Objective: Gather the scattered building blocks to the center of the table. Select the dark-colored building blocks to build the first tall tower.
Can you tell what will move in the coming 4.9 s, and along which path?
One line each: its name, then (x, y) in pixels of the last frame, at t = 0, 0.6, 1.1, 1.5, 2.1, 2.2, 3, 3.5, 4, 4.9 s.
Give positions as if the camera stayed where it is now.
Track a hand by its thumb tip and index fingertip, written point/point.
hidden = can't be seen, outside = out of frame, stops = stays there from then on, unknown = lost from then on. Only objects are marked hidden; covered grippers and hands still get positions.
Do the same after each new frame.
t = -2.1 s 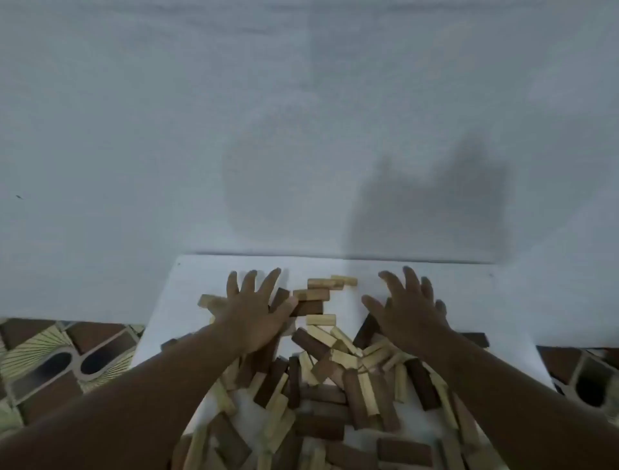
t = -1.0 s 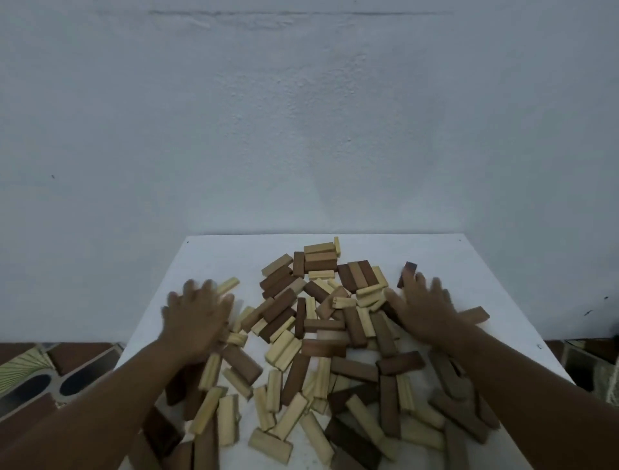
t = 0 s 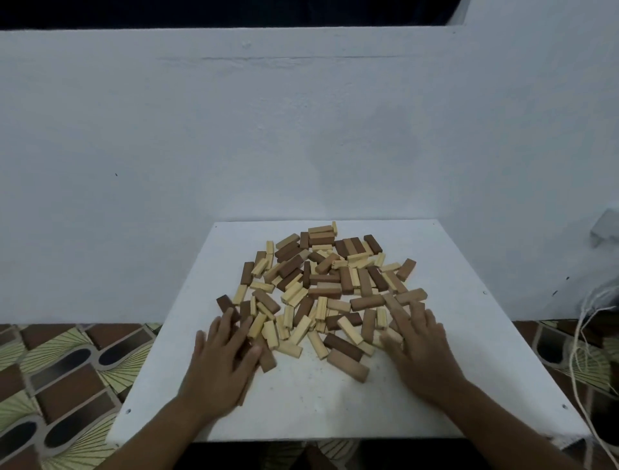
pile of light and dark wooden blocks: (317, 296) (316, 299) (317, 295) (317, 308) (317, 300) (316, 304) (317, 299) (318, 308) (314, 305) (302, 296)
medium brown wooden block: (347, 365) (339, 363) (330, 365) (330, 365) (330, 365) (330, 365) (330, 365) (330, 365) (330, 365) (322, 370)
medium brown wooden block: hidden hidden (369, 361) (375, 363) (375, 363) (375, 363) (375, 363) (375, 363) (375, 363) (385, 332)
medium brown wooden block: hidden hidden hidden hidden hidden hidden hidden hidden (382, 307) (365, 310)
left hand: (253, 342)/(251, 313) (285, 380)/(252, 300) (263, 314)/(237, 275) (276, 251)/(263, 237) (302, 241)/(287, 215) (303, 245)/(291, 220) (303, 238)/(307, 230) (261, 259)/(258, 251) (250, 275)/(248, 262) (318, 384)/(320, 372)
right hand: (386, 334)/(388, 305) (334, 383)/(359, 311) (349, 310)/(368, 272) (357, 245)/(369, 236) (308, 232)/(316, 212) (304, 242)/(305, 218) (317, 240)/(312, 227) (363, 252)/(373, 242) (373, 274)/(379, 258) (343, 385)/(349, 380)

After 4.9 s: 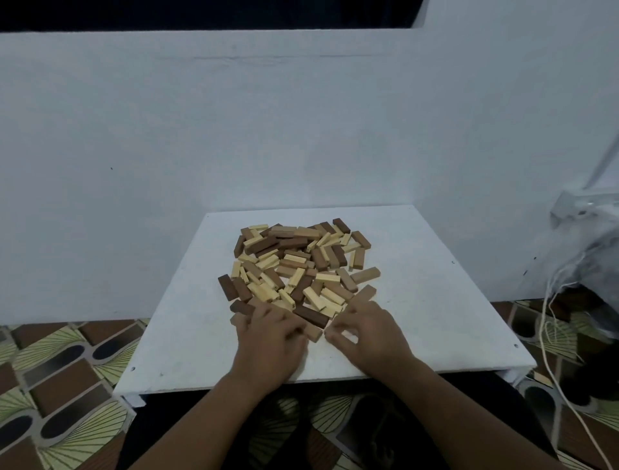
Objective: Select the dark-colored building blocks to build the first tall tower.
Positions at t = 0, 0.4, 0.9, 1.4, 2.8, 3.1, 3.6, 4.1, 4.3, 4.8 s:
medium brown wooden block: (309, 329) (334, 346) (386, 325) (409, 291) (418, 290) stops
medium brown wooden block: (364, 295) (362, 297) (409, 307) (415, 295) (431, 292) stops
medium brown wooden block: hidden hidden hidden (427, 295) (443, 294) stops
medium brown wooden block: (346, 279) (346, 279) (346, 279) (346, 279) (350, 284) (352, 274) (327, 267) (361, 325) (364, 339) (365, 326)
medium brown wooden block: (366, 275) (366, 275) (366, 275) (366, 275) (363, 275) (374, 282) (387, 297) (403, 315) (411, 324) (398, 323)
medium brown wooden block: (359, 258) (359, 258) (359, 258) (359, 258) (359, 258) (359, 258) (364, 263) (385, 323) stops
left hand: (305, 334)/(306, 327) (343, 356)/(332, 350) (390, 332)/(390, 330) (415, 303)/(432, 290) (366, 288)/(359, 271) (359, 275)/(354, 259) (335, 272)/(329, 252) (363, 322)/(365, 313) (368, 337)/(370, 334) (371, 337)/(373, 330)
right hand: (326, 334)/(332, 333) (358, 325)/(356, 299) (416, 314)/(410, 311) (432, 304)/(422, 296) (367, 282)/(364, 261) (373, 281)/(373, 277) (353, 275)/(362, 261) (377, 344)/(378, 314) (405, 339)/(405, 312) (395, 317)/(395, 305)

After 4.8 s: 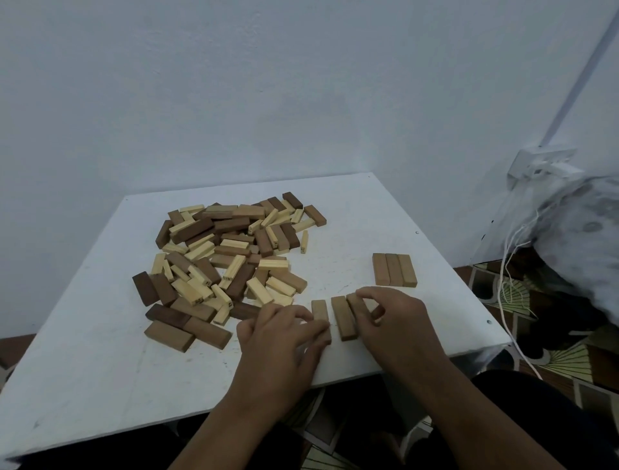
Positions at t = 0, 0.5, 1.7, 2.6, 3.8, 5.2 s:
medium brown wooden block: (320, 320) (318, 315) (318, 316) (326, 338) (336, 318) (398, 272)
medium brown wooden block: (359, 311) (347, 312) (345, 311) (329, 310) (335, 291) (393, 252)
medium brown wooden block: (343, 318) (333, 315) (332, 313) (328, 322) (336, 303) (396, 261)
left hand: (325, 335)/(328, 326) (323, 333)/(326, 329) (308, 332)/(317, 320) (311, 347)/(319, 326) (325, 329)/(318, 293) (388, 275)/(378, 238)
right hand: (354, 305)/(354, 291) (340, 330)/(338, 317) (336, 336)/(337, 323) (345, 354)/(342, 305) (353, 331)/(357, 289) (409, 283)/(419, 249)

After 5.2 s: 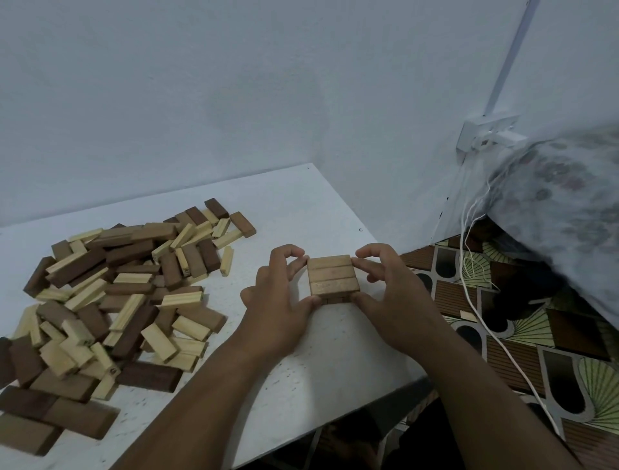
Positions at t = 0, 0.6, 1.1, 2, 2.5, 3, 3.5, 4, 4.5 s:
dark brown wooden block: (134, 330) (134, 330) (132, 328) (128, 323) (91, 361) (209, 367) (233, 365) (238, 373) (236, 372)
dark brown wooden block: (149, 376) (149, 376) (149, 376) (149, 376) (155, 382) (258, 358) (266, 363) (260, 368) (257, 367)
medium brown wooden block: (201, 315) (201, 315) (201, 315) (233, 329) (188, 394) (285, 363) (280, 346) (277, 367) (275, 364)
left hand: (323, 292)/(305, 251) (306, 300)/(290, 247) (160, 346)/(162, 326) (90, 327)/(102, 288) (46, 388)/(52, 336) (175, 384)/(203, 360) (227, 385)/(229, 360) (250, 413)/(234, 383) (250, 404)/(243, 354)
right hand: (349, 299)/(354, 258) (332, 291)/(339, 246) (213, 341)/(188, 307) (224, 349)/(211, 317) (157, 400)/(171, 401) (244, 390)/(267, 373) (262, 344)/(275, 319) (261, 413)/(253, 341) (262, 404)/(248, 334)

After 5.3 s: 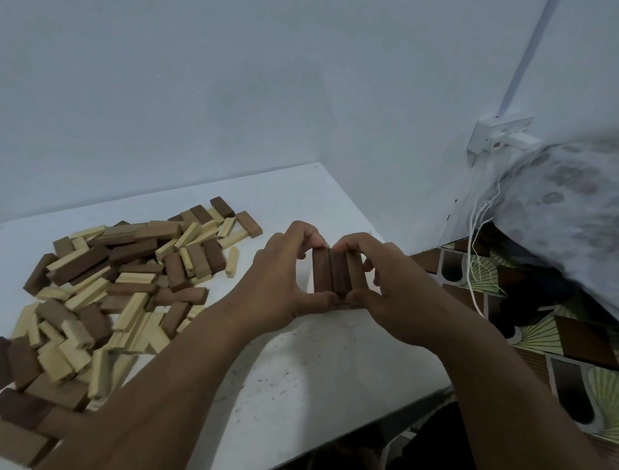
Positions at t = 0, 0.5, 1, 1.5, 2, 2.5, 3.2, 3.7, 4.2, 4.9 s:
dark brown wooden block: (201, 214) (201, 214) (201, 214) (201, 214) (200, 212) (199, 210) (139, 183) (177, 319) (221, 374) (234, 380)
dark brown wooden block: (222, 207) (222, 207) (222, 207) (222, 207) (222, 207) (222, 207) (217, 195) (241, 322) (265, 369) (255, 374)
medium brown wooden block: (249, 224) (249, 224) (249, 224) (249, 224) (249, 224) (254, 226) hidden hidden (300, 351) (277, 362)
left hand: (341, 301)/(325, 248) (344, 296)/(329, 242) (347, 298)/(333, 232) (338, 306)/(323, 223) (200, 227)/(209, 200) (212, 211)/(198, 213) (140, 173)/(134, 167) (172, 301)/(180, 274) (216, 366)/(219, 327) (226, 403)/(236, 371)
right hand: (350, 293)/(334, 251) (357, 291)/(339, 248) (353, 294)/(337, 246) (348, 296)/(337, 238) (257, 220)/(252, 198) (240, 213)/(249, 215) (215, 201)/(232, 201) (227, 328)/(245, 323) (293, 355)/(291, 330) (261, 393)/(269, 359)

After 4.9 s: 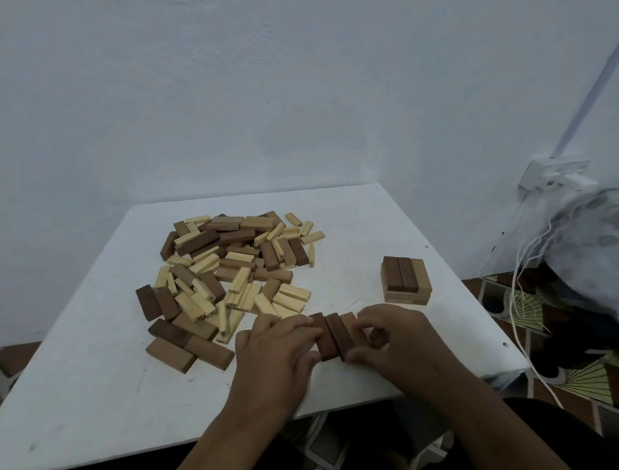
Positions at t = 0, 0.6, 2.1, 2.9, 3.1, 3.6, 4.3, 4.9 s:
dark brown wooden block: (324, 336) (323, 337) (314, 348) (330, 365) (330, 364) (348, 339) (421, 266) (419, 274)
dark brown wooden block: (339, 335) (338, 334) (326, 337) (329, 347) (330, 347) (343, 324) (416, 256) (411, 264)
medium brown wooden block: (355, 330) (352, 328) (340, 330) (333, 333) (333, 333) (340, 310) (413, 246) (409, 254)
left hand: (317, 353)/(323, 332) (315, 360)/(320, 334) (296, 342)/(312, 330) (315, 376)/(324, 343) (313, 375)/(324, 346) (331, 357)/(309, 301) (397, 275)/(387, 244) (396, 281)/(392, 237)
right hand: (344, 350)/(348, 328) (345, 353)/(342, 327) (320, 361)/(324, 323) (340, 378)/(336, 326) (345, 383)/(339, 323) (370, 351)/(368, 301) (430, 280)/(435, 242) (424, 288)/(431, 249)

